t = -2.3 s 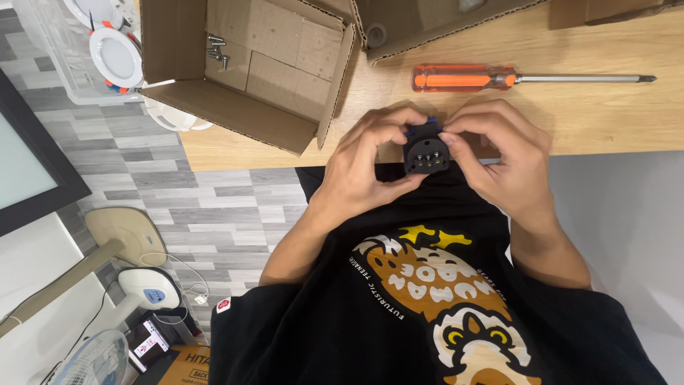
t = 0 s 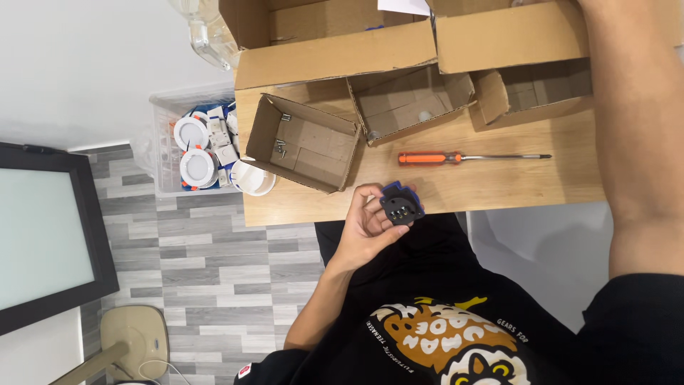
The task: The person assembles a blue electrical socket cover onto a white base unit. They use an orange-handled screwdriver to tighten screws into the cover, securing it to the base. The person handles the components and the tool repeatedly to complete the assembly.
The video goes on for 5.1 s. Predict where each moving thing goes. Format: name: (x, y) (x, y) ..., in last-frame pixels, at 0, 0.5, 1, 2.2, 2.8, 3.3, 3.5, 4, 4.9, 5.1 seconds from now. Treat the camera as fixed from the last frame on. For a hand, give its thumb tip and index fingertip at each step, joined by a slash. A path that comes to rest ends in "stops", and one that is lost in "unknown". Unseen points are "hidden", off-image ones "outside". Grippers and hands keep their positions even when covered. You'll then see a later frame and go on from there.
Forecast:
white socket base unit: hidden hidden (527, 89) (415, 203) (422, 201) (422, 199) (424, 201) (418, 204) (418, 194) (417, 194)
left hand: (407, 230)/(384, 195) (406, 229)/(384, 183) (401, 234)/(379, 187) (403, 230)/(386, 197) (421, 231)/(409, 199) (425, 229)/(411, 200) (426, 234)/(412, 203) (418, 183)/(412, 165) (429, 209)/(408, 178) (428, 210)/(407, 178)

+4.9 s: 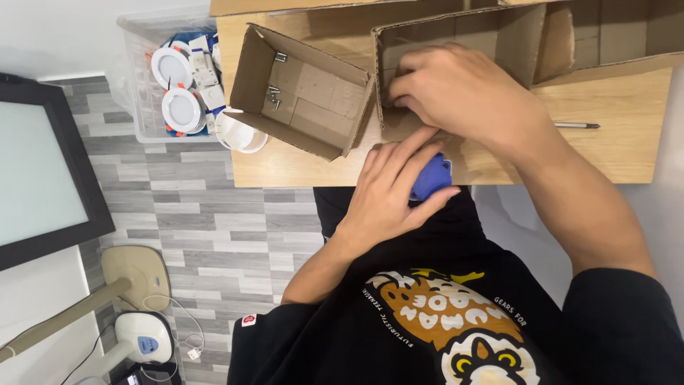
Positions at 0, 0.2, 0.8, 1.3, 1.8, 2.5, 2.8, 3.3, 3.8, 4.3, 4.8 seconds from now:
blue socket cover with black back: (432, 178) (429, 178) (430, 177) (432, 176) (415, 170) (425, 186) (433, 195) (453, 209) (450, 215) (430, 197) (422, 181)
white socket base unit: (448, 169) (446, 169) (445, 170) (432, 160) (409, 153) (429, 164) (439, 170) (450, 181) (447, 186) (426, 178) (408, 171)
orange-handled screwdriver: (566, 125) (566, 125) (566, 125) (566, 125) (566, 125) (566, 125) (566, 125) (566, 125) (566, 125) (486, 135) (578, 164)
small white plastic gland nut: hidden hidden (472, 106) (496, 161) (461, 164) (451, 177) (455, 186) hidden hidden hidden hidden
left hand: (458, 188)/(438, 148) (457, 189)/(436, 148) (459, 178)/(439, 127) (462, 205)/(420, 171) (417, 192)/(408, 161) (417, 200)/(421, 180) (428, 206)/(432, 193) (448, 215)/(457, 229) (450, 218)/(456, 219) (426, 203)/(430, 189) (430, 192)/(425, 166)
right hand: (407, 90)/(403, 104) (428, 97)/(390, 100) (458, 116)/(482, 105) (498, 177)/(507, 158) (460, 175)/(465, 161) (450, 182)/(452, 175) (449, 194)/(453, 178) (477, 168)/(467, 194) (475, 139)/(488, 139) (465, 146)/(476, 120) (584, 167)/(573, 128)

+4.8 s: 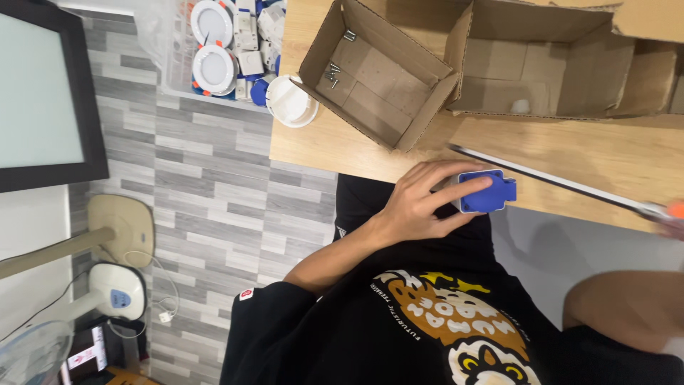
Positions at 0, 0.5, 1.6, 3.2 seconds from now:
blue socket cover with black back: (485, 191) (483, 179) (490, 180) (500, 178)
white socket base unit: (470, 179) (463, 168) (463, 178) (483, 193)
orange-handled screwdriver: (636, 206) (424, 84) (618, 189) (632, 200)
small metal screw: hidden hidden (430, 162) (519, 195)
left hand: (484, 204)/(490, 177) (484, 192)/(480, 155) (427, 202)/(428, 169) (499, 198)/(500, 174)
right hand: (636, 211)/(635, 170) (453, 99)/(474, 86) outside outside

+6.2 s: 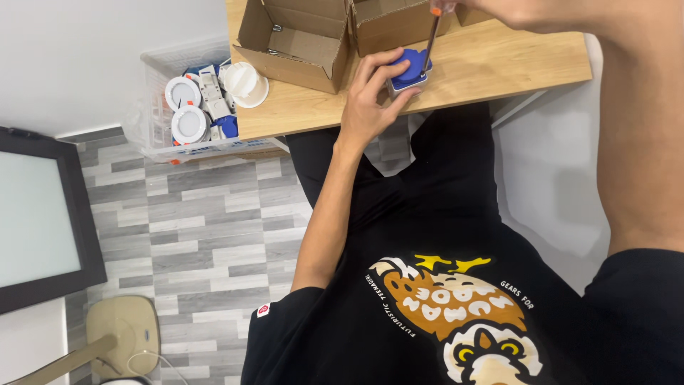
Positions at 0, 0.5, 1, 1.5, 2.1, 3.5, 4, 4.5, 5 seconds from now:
blue socket cover with black back: (408, 68) (404, 74) (402, 79) (406, 86) (404, 85) (407, 80) (416, 91) (426, 92) (416, 80)
white socket base unit: (407, 86) (404, 91) (402, 93) (397, 97) (396, 96) (405, 93) (404, 97) (398, 96) (393, 95)
orange-handled screwdriver: hidden hidden hidden outside (449, 4) outside outside (321, 6) outside
left hand: (420, 90)/(407, 65) (416, 92)/(404, 68) (415, 94)/(402, 65) (415, 85)/(401, 61) (413, 84)/(401, 62) (418, 84)/(406, 58) (414, 81)/(410, 61) (407, 84)/(402, 61) (367, 94)/(399, 58)

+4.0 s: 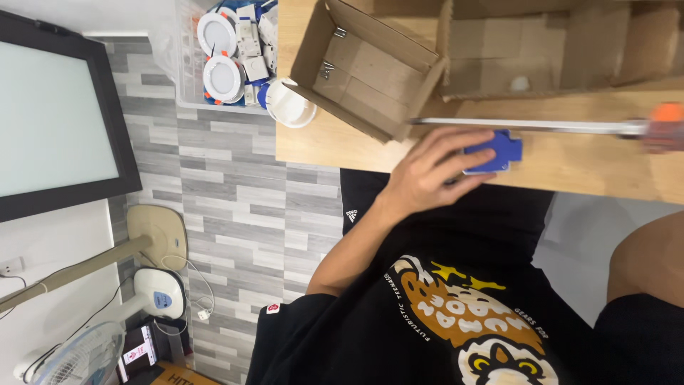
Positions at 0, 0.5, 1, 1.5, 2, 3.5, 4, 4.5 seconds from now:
blue socket cover with black back: (491, 152) (501, 163) (495, 156) (484, 156) (484, 156) (484, 156) (488, 164) (498, 165)
white socket base unit: (473, 169) (467, 164) (461, 160) (455, 155) (455, 155) hidden (464, 176) (469, 175)
orange-handled screwdriver: (625, 128) (406, 50) (427, 53) (586, 134) (623, 212) (633, 239) outside (644, 220)
small metal screw: hidden hidden (329, 38) (404, 89) (431, 178) (482, 220) (512, 187) (510, 184)
left hand: (492, 171)/(496, 152) (482, 176)/(486, 153) (431, 198)/(484, 154) (401, 204)/(415, 230) (441, 190)/(431, 156) (466, 202)/(488, 187) (473, 184)/(516, 162) (500, 191)/(518, 146)
right hand: (562, 148)/(567, 99) (443, 71)/(460, 77) (480, 86)/(507, 64) outside/(664, 139) (661, 227)/(632, 220) outside/(673, 235) outside outside/(657, 233)

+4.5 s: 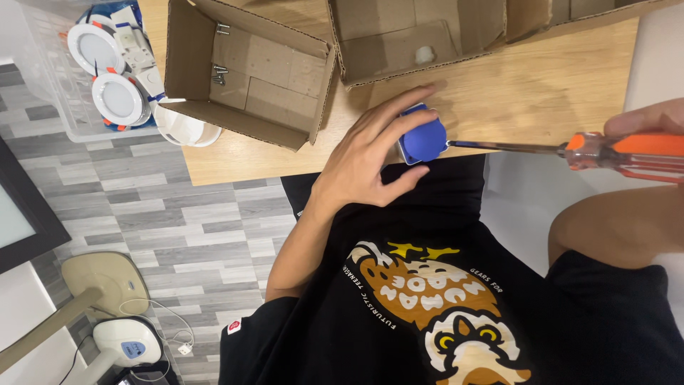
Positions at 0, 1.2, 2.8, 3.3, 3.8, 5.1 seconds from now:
orange-handled screwdriver: (566, 151) (554, 171) (543, 172) (533, 167) hidden (525, 165)
right hand: (600, 144)/(578, 160) (607, 217)/(568, 154) (604, 189)/(555, 154) (566, 175)/(630, 176) unknown

